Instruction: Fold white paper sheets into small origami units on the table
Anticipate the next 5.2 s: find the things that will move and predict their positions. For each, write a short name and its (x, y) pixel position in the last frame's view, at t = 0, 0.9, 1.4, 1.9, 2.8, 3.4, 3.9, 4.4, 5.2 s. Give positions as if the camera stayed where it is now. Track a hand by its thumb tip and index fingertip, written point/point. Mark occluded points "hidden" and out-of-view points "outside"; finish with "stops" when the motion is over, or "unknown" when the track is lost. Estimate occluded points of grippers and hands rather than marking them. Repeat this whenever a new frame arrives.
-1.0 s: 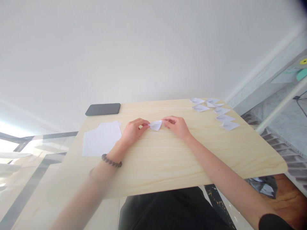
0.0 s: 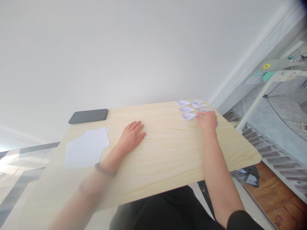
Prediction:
white paper sheet: (84, 151) (89, 147) (95, 143) (115, 131) (142, 118) (143, 119) (143, 116) (143, 117) (144, 119)
left hand: (145, 134)/(145, 126) (106, 145)/(105, 137) (100, 140)/(114, 130) (122, 138)/(133, 133) (134, 132)/(147, 135) (139, 124)/(141, 120) (139, 119)/(140, 119) (139, 120)/(140, 120) (139, 122)/(142, 121)
right hand: (198, 116)/(197, 114) (149, 132)/(145, 129) (149, 132)/(145, 129) (156, 127)/(154, 121) (154, 119)/(150, 119) (151, 121)/(150, 120) (151, 121)/(151, 122) (152, 122)/(150, 123) (150, 119)/(148, 121)

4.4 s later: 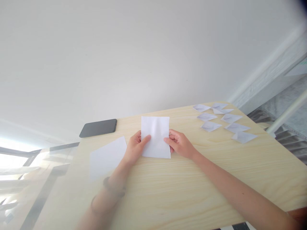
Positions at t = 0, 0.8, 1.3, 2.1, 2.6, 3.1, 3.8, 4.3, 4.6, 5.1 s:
white paper sheet: (156, 137) (158, 140) (156, 139) (158, 148) (157, 150) (157, 150) (156, 150) (157, 150) (157, 151) (158, 156)
left hand: (151, 137)/(151, 133) (151, 140)/(154, 136) (148, 138)/(151, 134) (149, 144)/(150, 139) (153, 143)/(151, 140) (153, 143)/(151, 141) (152, 143)/(151, 140) (152, 143)/(152, 139) (153, 143)/(152, 141) (155, 145)/(155, 144)
right hand: (165, 139)/(163, 139) (163, 137)/(161, 135) (165, 137)/(162, 133) (168, 136)/(160, 135) (162, 141)/(160, 140) (162, 140)/(161, 141) (162, 141)/(160, 141) (162, 142)/(161, 142) (161, 142)/(160, 142) (159, 145)/(159, 147)

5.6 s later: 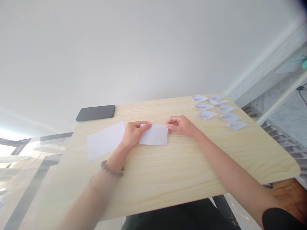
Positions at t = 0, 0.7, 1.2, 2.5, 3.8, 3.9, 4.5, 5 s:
white paper sheet: (154, 135) (155, 135) (158, 140) (162, 138) (155, 140) (157, 139) (163, 136) (159, 140)
left hand: (152, 125)/(151, 126) (154, 127)/(153, 127) (155, 129)/(153, 132) (148, 131)/(148, 135) (151, 130)/(150, 133) (150, 130)/(150, 134) (148, 127)/(149, 129) (152, 133)/(153, 136)
right hand: (168, 127)/(168, 129) (159, 127)/(158, 129) (160, 130)/(158, 132) (163, 129)/(162, 130) (160, 130)/(160, 131) (162, 129)/(161, 132) (168, 127)/(168, 130) (162, 130)/(161, 132)

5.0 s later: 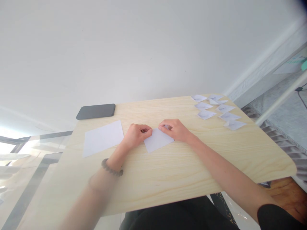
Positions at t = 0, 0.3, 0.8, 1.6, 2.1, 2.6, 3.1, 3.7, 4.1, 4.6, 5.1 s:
white paper sheet: (158, 139) (163, 135) (156, 132) (155, 134) (155, 134) (156, 134) (156, 134) (156, 135) (155, 140) (162, 137) (155, 140)
left hand: (152, 131)/(152, 134) (147, 129)/(149, 132) (151, 129)/(152, 125) (150, 130)/(154, 125) (151, 131)/(154, 125) (151, 131)/(156, 126) (152, 131)/(156, 126) (155, 129)/(152, 126) (156, 129)/(156, 130) (152, 128)/(153, 130) (155, 129)/(154, 131)
right hand: (161, 128)/(160, 131) (168, 125)/(167, 128) (162, 125)/(162, 124) (163, 132)/(158, 131) (164, 131)/(158, 131) (166, 131)/(164, 134) (166, 129)/(160, 129) (165, 126)/(163, 124) (160, 129)/(160, 131) (168, 127)/(167, 129) (167, 130)/(167, 133)

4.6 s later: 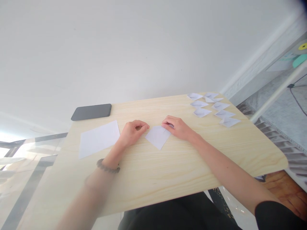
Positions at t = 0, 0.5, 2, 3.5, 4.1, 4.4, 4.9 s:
white paper sheet: (158, 136) (151, 139) (158, 138) (156, 120) stops
left hand: (148, 127)/(149, 129) (151, 128)/(151, 130) (149, 129)/(152, 130) (152, 134)/(154, 125) (153, 135)/(158, 126) (153, 135)/(161, 128) (153, 135)/(160, 130)

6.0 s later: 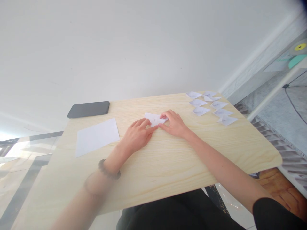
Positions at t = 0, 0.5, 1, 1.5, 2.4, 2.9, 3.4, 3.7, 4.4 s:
right hand: (160, 124)/(161, 119) (168, 120)/(164, 115) (163, 123)/(162, 117) (159, 126)/(162, 118) (160, 126)/(162, 117) (169, 121)/(164, 114) (161, 126)/(160, 115) (170, 120)/(163, 110) (167, 119)/(164, 109)

